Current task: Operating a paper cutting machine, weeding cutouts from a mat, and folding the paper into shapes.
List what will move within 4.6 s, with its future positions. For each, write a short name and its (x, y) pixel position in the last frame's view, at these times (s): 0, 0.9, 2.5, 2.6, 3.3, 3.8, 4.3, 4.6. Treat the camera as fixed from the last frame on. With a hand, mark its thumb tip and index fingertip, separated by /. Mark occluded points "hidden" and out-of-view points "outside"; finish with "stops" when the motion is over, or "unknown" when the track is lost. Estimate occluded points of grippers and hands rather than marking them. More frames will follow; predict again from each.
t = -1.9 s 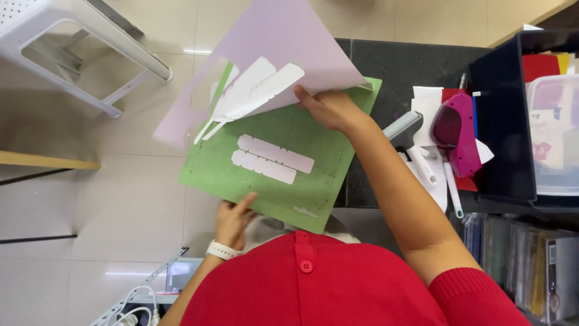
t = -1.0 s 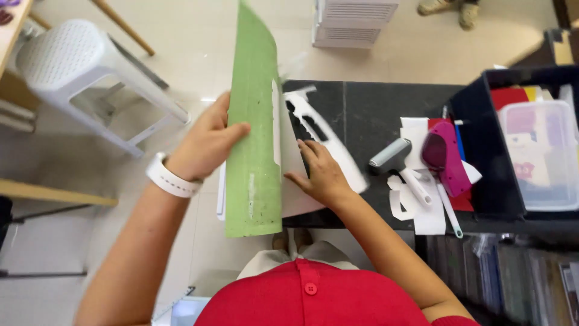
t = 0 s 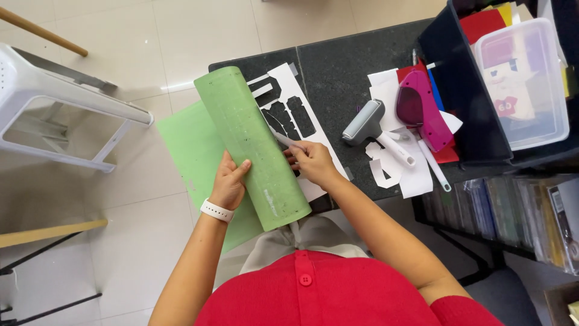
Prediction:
green cutting mat: (242, 152) (230, 161) (202, 107) (212, 108) (559, 45) hidden hidden hidden
pale pink cardstock sheet with cut-out holes: (297, 122) (297, 122) (212, 99) (218, 99) (564, 44) hidden hidden hidden
shorter notched paper strip: (285, 139) (338, 78) (338, 78) (338, 78) (338, 78) (338, 78) hidden hidden
longer notched paper strip: hidden (253, 136) hidden hidden (334, 79) (334, 79) hidden hidden
left hand: (246, 160)/(239, 140) (225, 175)/(208, 148) (157, 197)/(84, 139) (163, 194)/(95, 138) (249, 173)/(252, 162) (197, 232)/(199, 230) (145, 312)/(153, 305) outside
right hand: (291, 147)/(286, 147) (262, 166)/(270, 139) (338, 154)/(313, 143) (340, 154)/(324, 142) outside unknown

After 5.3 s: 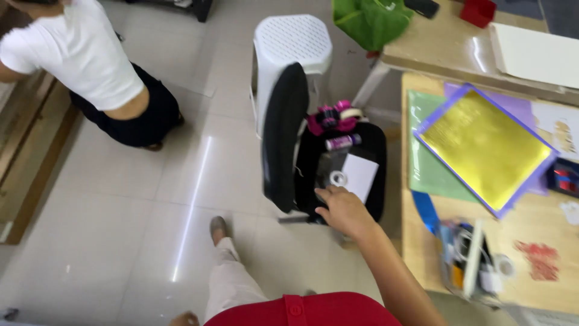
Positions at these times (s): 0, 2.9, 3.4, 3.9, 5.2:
left hand: (197, 306)/(199, 303) outside outside outside outside

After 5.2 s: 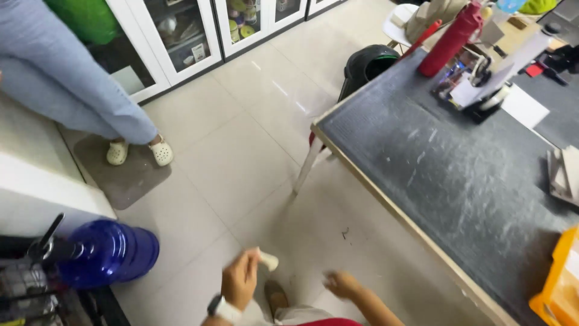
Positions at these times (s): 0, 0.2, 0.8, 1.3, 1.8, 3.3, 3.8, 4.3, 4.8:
cream bone folder: (266, 260) (240, 141) outside outside (320, 60) hidden (224, 281) outside outside
left hand: (255, 257)/(258, 255) (226, 132)/(227, 139) outside (258, 7)/(259, 10) (288, 23)/(293, 25) (365, 114)/(372, 114) (406, 234)/(425, 241) (435, 268)/(472, 262) outside
right hand: (323, 281)/(324, 272) (280, 177)/(280, 169) (271, 2)/outside outside (319, 58)/(317, 66) unknown

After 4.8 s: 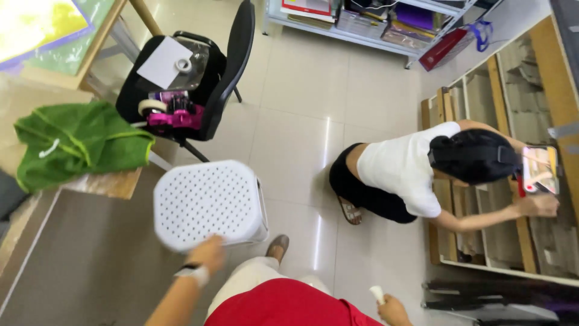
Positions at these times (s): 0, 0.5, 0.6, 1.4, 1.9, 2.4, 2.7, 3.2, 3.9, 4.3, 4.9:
cream bone folder: (378, 295) (367, 197) (361, 171) (344, 49) outside outside outside outside outside outside outside
left hand: (217, 255)/(221, 242) (310, 159)/(309, 157) (306, 150)/(306, 150) (268, 2)/(266, 2) (213, 7)/(208, 12) outside outside outside outside outside outside
right hand: (377, 304)/(375, 304) (361, 214)/(364, 217) (361, 180)/(364, 182) (342, 47)/(341, 54) outside outside outside outside outside outside outside

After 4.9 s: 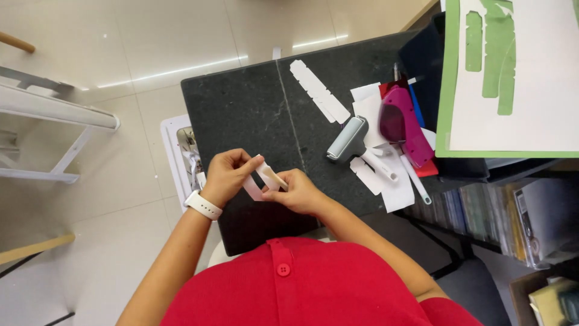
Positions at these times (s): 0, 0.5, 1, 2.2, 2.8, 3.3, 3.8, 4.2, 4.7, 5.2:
U-shaped paper cutout: (261, 179) (250, 165) (253, 141) (217, 108) (211, 124) (211, 138) (218, 136) (231, 132) (207, 101) (200, 99)
cream bone folder: (279, 180) (274, 156) (281, 139) (346, 93) (348, 92) (249, 138) (240, 136) (261, 135) (341, 101) (345, 98)
left hand: (261, 156)/(254, 167) (246, 137)/(236, 152) (226, 125)/(233, 131) (257, 148)/(244, 115) (218, 135)/(191, 115) (181, 134)/(194, 137) (192, 138)/(202, 141) (211, 134)/(213, 137) (211, 114)/(189, 97) (211, 113)/(182, 101)
right hand: (262, 197)/(265, 191) (255, 181)/(262, 168) (255, 160)/(267, 149) (335, 115)/(346, 104) (335, 115)/(349, 97) (233, 150)/(238, 155) (214, 156)/(223, 157) (246, 150)/(242, 140) (336, 118)/(343, 101) (335, 110)/(338, 109)

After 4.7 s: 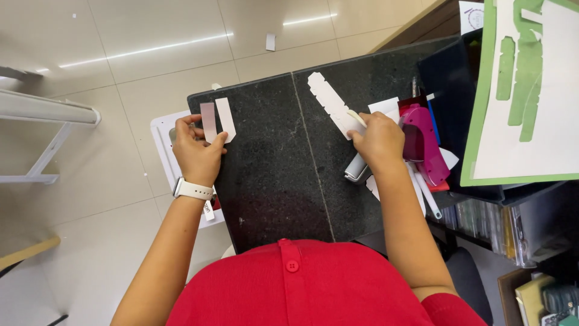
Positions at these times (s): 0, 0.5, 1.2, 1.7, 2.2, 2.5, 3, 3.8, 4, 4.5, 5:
longer notched paper strip: (332, 107) (332, 107) (278, 187) (280, 184) (279, 183) (280, 183) (279, 182) (281, 179) (281, 180) (286, 184) (264, 191)
U-shaped paper cutout: (218, 121) (213, 123) (221, 123) (221, 119) (218, 122) (220, 121) (208, 134) (219, 133) (225, 135) (234, 138) (234, 138)
cream bone folder: (357, 119) (364, 118) (308, 176) (310, 172) (311, 170) (313, 170) (312, 170) (315, 165) (314, 169) (313, 166) (294, 206)
left hand: (223, 136)/(199, 118) (225, 137)/(194, 126) (227, 137)/(206, 112) (229, 136)/(209, 107) (219, 128)/(180, 109) (226, 133)/(190, 112) (204, 145)/(199, 143) (237, 158)/(201, 127) (236, 160)/(208, 134) (271, 173)/(264, 161) (278, 197)/(278, 196)
right hand: (352, 136)/(360, 118) (354, 130)/(356, 128) (309, 186)/(308, 187) (308, 187)/(308, 185) (309, 187)/(309, 183) (310, 187)/(309, 182) (309, 187)/(308, 182) (312, 180)/(310, 178) (313, 179)/(312, 178) (311, 176)/(309, 176) (298, 195)/(294, 191)

